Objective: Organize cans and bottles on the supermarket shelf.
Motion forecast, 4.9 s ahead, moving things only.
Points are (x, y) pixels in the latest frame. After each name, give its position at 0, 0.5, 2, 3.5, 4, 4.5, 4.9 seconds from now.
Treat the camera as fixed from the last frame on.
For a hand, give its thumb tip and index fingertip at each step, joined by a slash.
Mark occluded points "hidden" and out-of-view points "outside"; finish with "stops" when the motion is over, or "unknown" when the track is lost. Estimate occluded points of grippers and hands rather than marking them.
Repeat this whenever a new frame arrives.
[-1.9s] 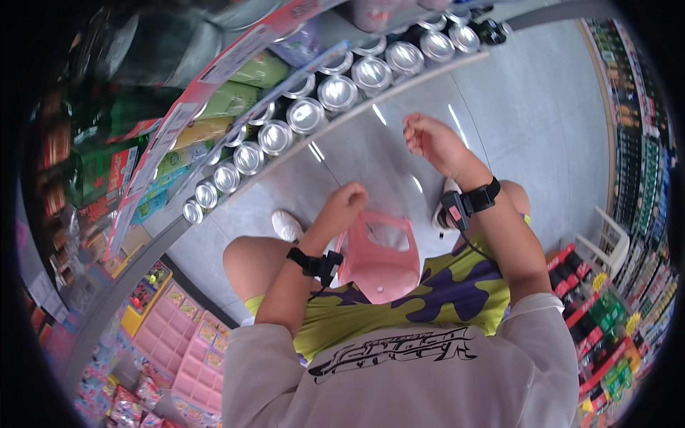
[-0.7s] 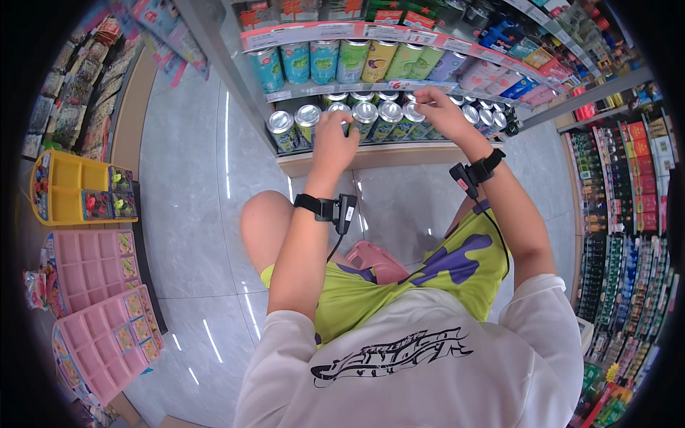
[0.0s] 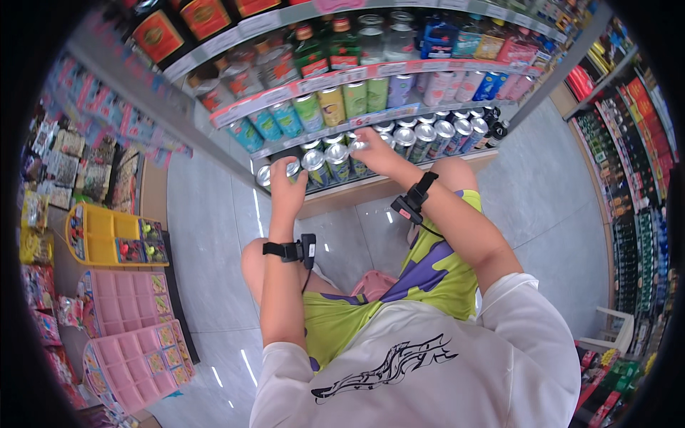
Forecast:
lavender drink can: (400, 90) (399, 87) (396, 87) (389, 102) stops
left hand: (305, 171)/(294, 157) (351, 171)/(352, 166) (350, 169)/(350, 164) (353, 388)/(349, 375) (362, 374)/(359, 362) (357, 388)/(355, 373) (353, 377)/(354, 378)
right hand: (352, 150)/(357, 133) (389, 96)/(408, 70) (395, 94)/(411, 68) (389, 356)/(373, 350) (383, 358)/(378, 347) (374, 357)/(371, 344) (376, 358)/(373, 345)

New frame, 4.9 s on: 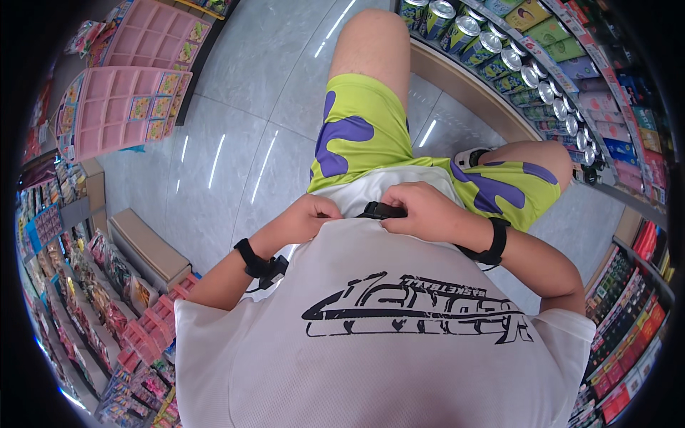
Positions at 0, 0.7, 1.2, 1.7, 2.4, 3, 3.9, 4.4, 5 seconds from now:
left hand: (340, 224)/(340, 226) (340, 234)/(344, 226) (363, 216)/(351, 214) (374, 214)/(367, 210) (361, 217)/(355, 214) (354, 215)/(348, 207) (330, 233)/(330, 220) (329, 234)/(329, 220) (336, 228)/(336, 217)
right hand: (388, 224)/(392, 209) (390, 227)/(391, 210) (391, 227)/(397, 209) (391, 221)/(402, 206) (401, 222)/(393, 202) (406, 223)/(403, 203) (361, 225)/(356, 210) (359, 220)/(368, 212) (355, 217)/(378, 210)

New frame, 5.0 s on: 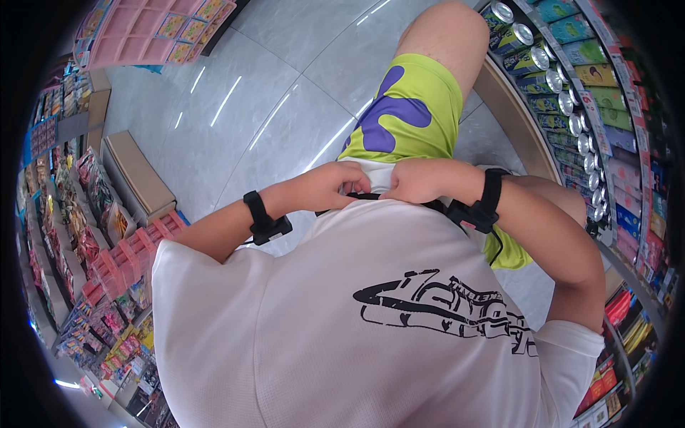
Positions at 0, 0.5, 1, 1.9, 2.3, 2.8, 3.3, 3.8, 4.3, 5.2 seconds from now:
left hand: (363, 204)/(365, 192) (356, 210)/(357, 196) (354, 208)/(356, 193) (414, 216)/(423, 199) (399, 194)/(412, 183) (385, 195)/(394, 190) (384, 213)/(392, 208) (380, 220)/(380, 211) (533, 95)/(510, 79) (591, 129)/(577, 123)
right hand: (384, 197)/(407, 197) (382, 196)/(401, 200) (404, 184)/(419, 189) (444, 225)/(450, 213) (430, 219)/(434, 208) (411, 213)/(411, 194) (411, 220)/(405, 205) (406, 212)/(400, 202) (600, 141)/(604, 135) (621, 138)/(635, 154)

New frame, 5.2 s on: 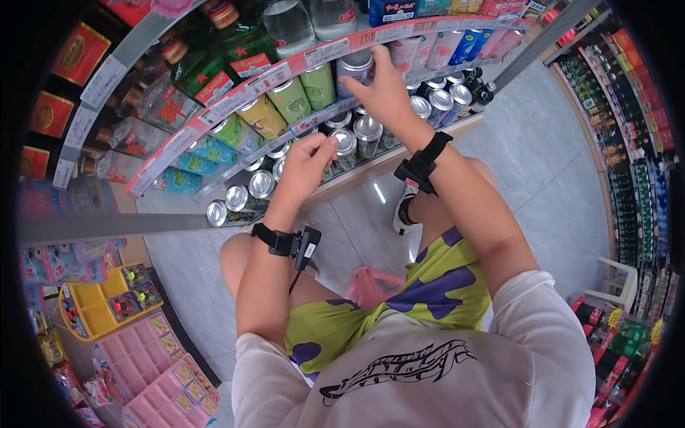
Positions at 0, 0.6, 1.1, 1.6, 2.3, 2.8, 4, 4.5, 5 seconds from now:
lavender drink can: (354, 72) (345, 151) (293, 185) (291, 185) (303, 174) (317, 205) (327, 242) stops
lavender drink can: hidden (344, 75) (357, 66) (361, 64) (373, 67) (347, 186) (368, 228) stops
left hand: (336, 137)/(331, 158) (367, 172)/(337, 117) (306, 164)/(292, 146) (304, 168)/(290, 149) (326, 171)/(302, 141) (331, 204)/(316, 172) (330, 253)/(320, 236) (335, 248)/(323, 233) (319, 211)/(318, 206)
right hand: (344, 77)/(365, 47) (342, 164)/(350, 112) (353, 68)/(361, 33) (355, 57)/(375, 39) (368, 71)/(384, 40) (359, 185)/(353, 143) (373, 225)/(372, 217) (371, 234)/(367, 215) (347, 180)/(348, 176)

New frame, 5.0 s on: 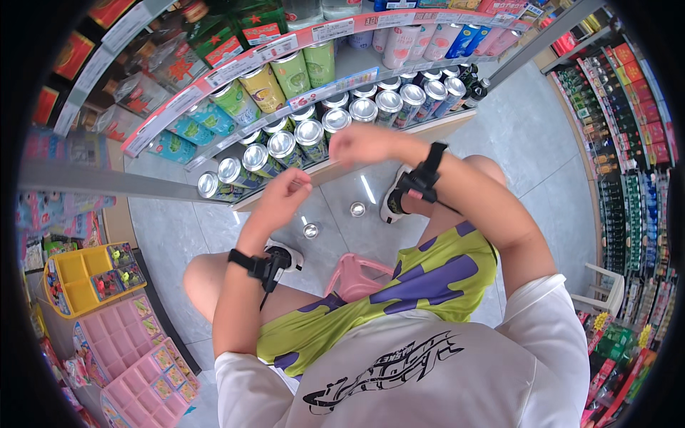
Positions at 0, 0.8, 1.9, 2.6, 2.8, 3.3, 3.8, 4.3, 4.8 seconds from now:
lavender drink can: (361, 41) hidden (346, 60) (349, 56) (346, 56) (343, 62) (350, 55) hidden hidden
left hand: (307, 189)/(307, 184) (283, 181)/(276, 168) (312, 177)/(307, 163) (313, 179)/(310, 166) (316, 179)/(312, 167) (314, 180)/(311, 169) (312, 185)/(309, 176) (312, 189)/(309, 179) (315, 189)/(313, 180)
right hand: (338, 159)/(339, 155) (349, 43)/(349, 34) (339, 47)/(343, 28) (344, 52)/(351, 26) (344, 49)/(359, 27) (357, 60)/(353, 33) (365, 65)/(360, 47) (349, 46)/(346, 38) (344, 35)/(345, 31)

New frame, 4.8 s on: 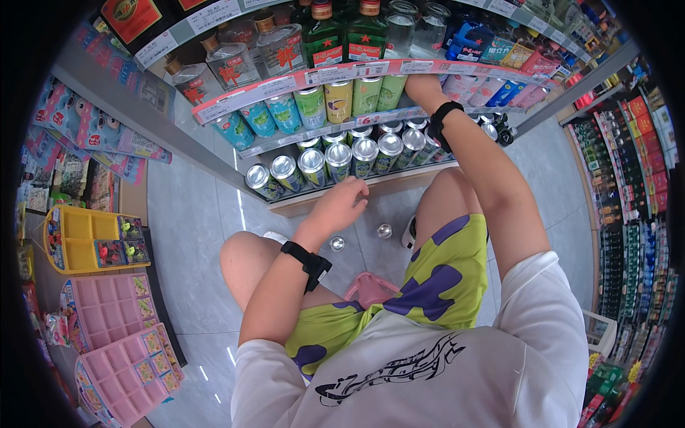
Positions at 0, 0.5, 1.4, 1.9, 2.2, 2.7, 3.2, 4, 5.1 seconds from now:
left hand: (363, 201)/(363, 192) (371, 205)/(371, 196) (376, 213)/(376, 203) (378, 215)/(378, 204) (379, 216)/(379, 206) (379, 217)/(379, 207) (376, 216)/(376, 208) (377, 216)/(377, 208) (369, 211)/(375, 204)
right hand: (405, 70)/(405, 67) (406, 70)/(406, 66) (405, 70)/(406, 66) (408, 74)/(408, 70) (410, 73)/(410, 68) (410, 77)/(414, 72) (406, 70)/(407, 68) (407, 71)/(408, 67) (360, 248)/(359, 224)

